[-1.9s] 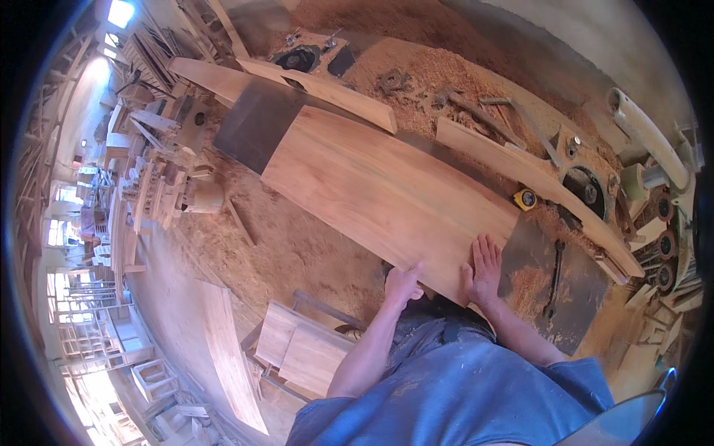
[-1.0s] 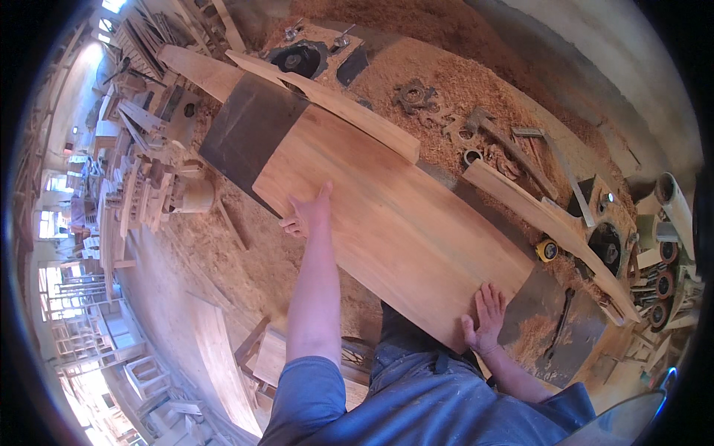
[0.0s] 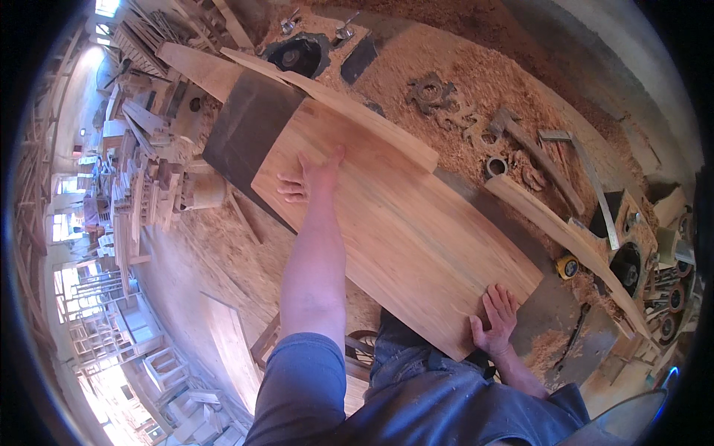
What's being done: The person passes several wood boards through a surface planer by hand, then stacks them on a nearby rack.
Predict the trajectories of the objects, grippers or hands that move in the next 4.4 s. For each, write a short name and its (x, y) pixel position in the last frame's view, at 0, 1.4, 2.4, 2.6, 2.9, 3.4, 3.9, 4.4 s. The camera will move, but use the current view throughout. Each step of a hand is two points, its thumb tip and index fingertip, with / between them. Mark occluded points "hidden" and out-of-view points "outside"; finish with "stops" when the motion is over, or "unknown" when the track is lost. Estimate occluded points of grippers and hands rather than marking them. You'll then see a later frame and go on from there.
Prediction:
wide wooden board with grey streak: (390, 225) (337, 188) (313, 163) (314, 160) (311, 159) (293, 148) (276, 139) (258, 130)
right hand: (476, 318)/(485, 296) (425, 275)/(435, 250) (382, 240)/(389, 212) (380, 234)/(386, 202) (370, 233)/(378, 200) (343, 209)/(348, 177) (313, 184)/(320, 155) (287, 165)/(295, 137)

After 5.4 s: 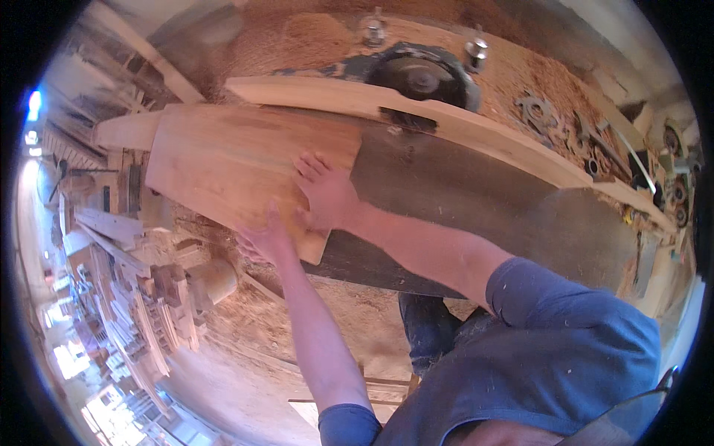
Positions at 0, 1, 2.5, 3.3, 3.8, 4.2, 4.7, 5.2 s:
wide wooden board with grey streak: (245, 173) (373, 342) (620, 306) (547, 339) (524, 263) (542, 268) (546, 253) (549, 251)
left hand: (275, 209)/(236, 234) (404, 394)/(384, 378) (580, 352)/(603, 332) (570, 367)/(580, 359) (536, 283)/(522, 281) (498, 288)/(458, 297) (504, 254)/(457, 284) (510, 203)/(460, 194)
right hand: (299, 213)/(299, 174) (441, 347)/(424, 348) (634, 294)/(643, 269) (612, 336)/(612, 330) (611, 282)/(610, 277) (611, 266)/(609, 269) (601, 277)/(603, 259) (601, 276)/(603, 258)

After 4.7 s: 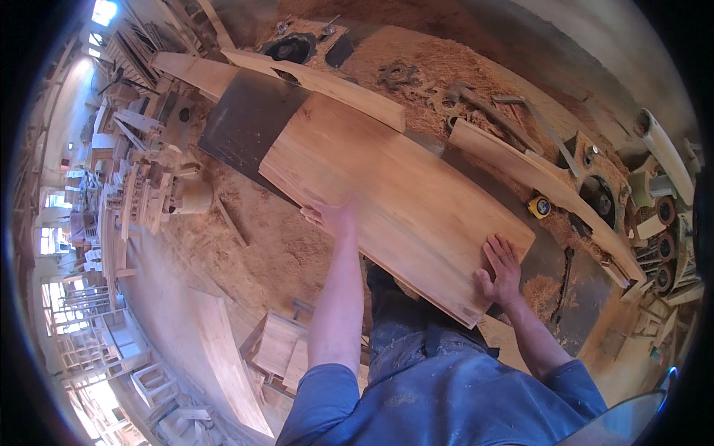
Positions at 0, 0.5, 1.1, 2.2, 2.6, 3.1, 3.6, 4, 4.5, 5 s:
wide wooden board with grey streak: (393, 203) (393, 199) (375, 187) (347, 176) (335, 169) (315, 152) (295, 141) (294, 137) (297, 140) (275, 124)
left hand: (353, 194)/(305, 204) (363, 146)/(320, 130) unknown
right hand: (483, 271)/(487, 247) (484, 271)/(489, 247) (466, 260)/(473, 235) (438, 239)/(446, 214) (423, 227)/(429, 202) (395, 208)/(402, 183) (363, 186)/(368, 161) (361, 180)/(365, 156) (352, 180)/(356, 154) (319, 164)/(326, 136)

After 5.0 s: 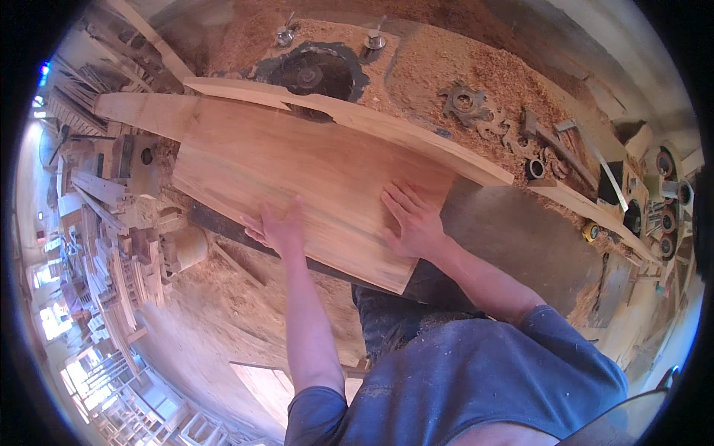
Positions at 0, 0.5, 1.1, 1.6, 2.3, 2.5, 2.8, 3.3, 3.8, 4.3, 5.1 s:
wide wooden board with grey streak: (307, 187) (280, 182) (255, 170) (231, 160) (177, 161) (177, 166) (205, 225) (271, 301) (326, 376) (429, 429) (547, 389)
right hand: (385, 232)/(386, 195) (339, 217)/(343, 178) (308, 205)/(310, 165) (273, 193)/(275, 155) (221, 204)/(219, 174) (232, 199)/(226, 172) (288, 229)/(280, 204) (363, 243)/(364, 242) (374, 306)/(373, 299) (403, 394)/(404, 386) (510, 387)/(508, 382)

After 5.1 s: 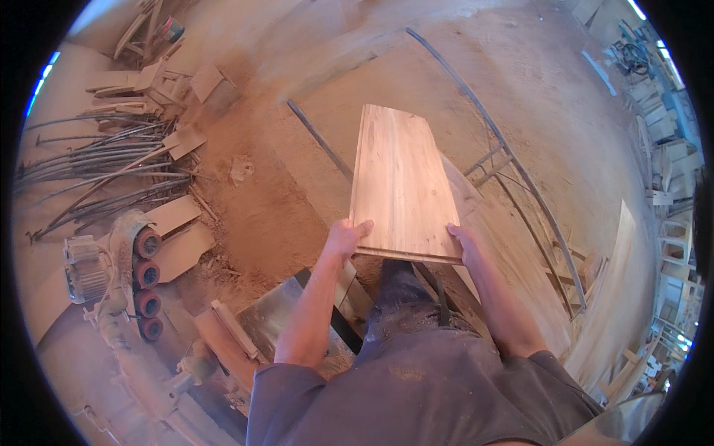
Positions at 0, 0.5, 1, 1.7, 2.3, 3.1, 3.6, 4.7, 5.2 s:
wide wooden board with grey streak: (402, 184) (326, 182) (281, 232) (292, 241) (359, 241) (359, 241) (359, 241) (359, 241) hidden
wide wooden board with dark knot: (508, 268) (508, 268) (508, 268) (508, 268) (508, 268) (516, 286) (557, 288) (533, 280) (510, 306)
left hand: (371, 224)/(369, 228) (328, 257)/(329, 254) (257, 277)/(262, 285) (277, 278)/(272, 272) (370, 232)/(361, 220) (428, 243)/(412, 235) (465, 245)/(457, 237) (499, 233)/(490, 225) (510, 200)/(507, 196)
right hand: (448, 226)/(445, 231) (408, 204)/(408, 206) (323, 227)/(324, 229) (382, 285)/(380, 283) (500, 353)/(498, 353) (481, 357)/(476, 361) (507, 365)/(499, 361) (500, 369)/(496, 368) (465, 360)/(459, 351)

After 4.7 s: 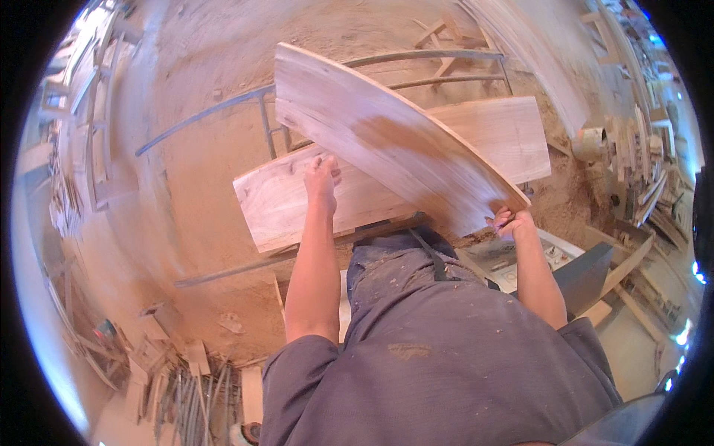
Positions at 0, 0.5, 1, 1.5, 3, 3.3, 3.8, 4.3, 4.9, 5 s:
wide wooden board with dark knot: (396, 145) (369, 200) (498, 195) (538, 228) (537, 251) (537, 252) (539, 250) (544, 246) (550, 239) (550, 240)
left hand: (330, 157)/(324, 155) (292, 135)/(291, 132) (448, 133)/(446, 121) (528, 167)/(521, 160) (553, 151)/(537, 137) (557, 154)/(539, 138) (558, 151)/(540, 137) (566, 151)/(546, 137) (572, 149)/(552, 137) (573, 149)/(554, 138)
right hand: (506, 200)/(500, 207) (458, 251)/(447, 247) (514, 289)/(505, 289) (526, 310)/(524, 313) (535, 300)/(541, 308) (540, 297)/(544, 309) (544, 295)/(547, 306) (551, 292)/(554, 304) (558, 288)/(561, 300) (560, 288)/(561, 298)

